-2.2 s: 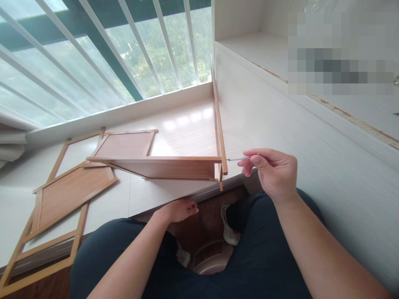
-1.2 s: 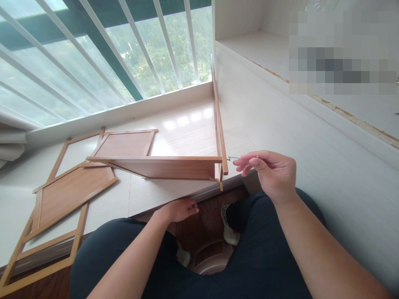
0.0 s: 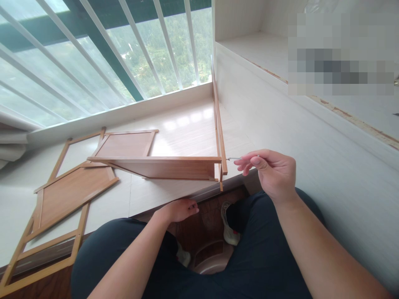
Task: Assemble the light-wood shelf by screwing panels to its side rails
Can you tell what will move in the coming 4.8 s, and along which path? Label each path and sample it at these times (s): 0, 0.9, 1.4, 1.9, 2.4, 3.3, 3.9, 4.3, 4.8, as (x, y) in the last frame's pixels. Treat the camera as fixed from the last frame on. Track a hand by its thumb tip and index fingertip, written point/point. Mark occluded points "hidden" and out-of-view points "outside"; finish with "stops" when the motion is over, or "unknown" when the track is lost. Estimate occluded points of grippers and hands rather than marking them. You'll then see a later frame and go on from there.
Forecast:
metal hex key: (239, 159) (243, 167) (241, 158) (247, 164) (257, 151) (246, 162) stops
right hand: (249, 158)/(244, 159) (246, 159)/(239, 164) (248, 158)/(243, 155) (259, 150)/(250, 156) (261, 159)/(266, 165) (236, 165)/(240, 162) (233, 162)/(233, 159) (232, 163)/(231, 159) (231, 163)/(229, 158)

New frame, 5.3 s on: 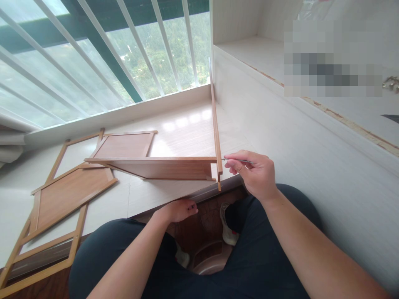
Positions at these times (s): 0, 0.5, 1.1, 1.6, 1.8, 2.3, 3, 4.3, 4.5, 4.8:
right hand: (227, 162)/(224, 160) (226, 161)/(227, 166) (226, 157)/(228, 165) (227, 157)/(228, 165) (227, 160)/(228, 164) (228, 162)/(226, 164) (230, 160)/(225, 160) (227, 161)/(226, 164) (229, 160)/(230, 167) (235, 161)/(233, 164)

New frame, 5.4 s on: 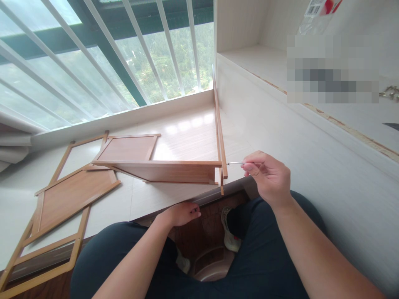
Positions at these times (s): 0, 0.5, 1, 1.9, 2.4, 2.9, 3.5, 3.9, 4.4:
right hand: (245, 167)/(244, 168) (244, 168)/(243, 169) (243, 167)/(241, 167) (244, 165)/(242, 165) (242, 168)/(241, 167) (244, 166)/(242, 164) (243, 167)/(241, 164) (242, 166)/(241, 162) (244, 165)/(239, 160)

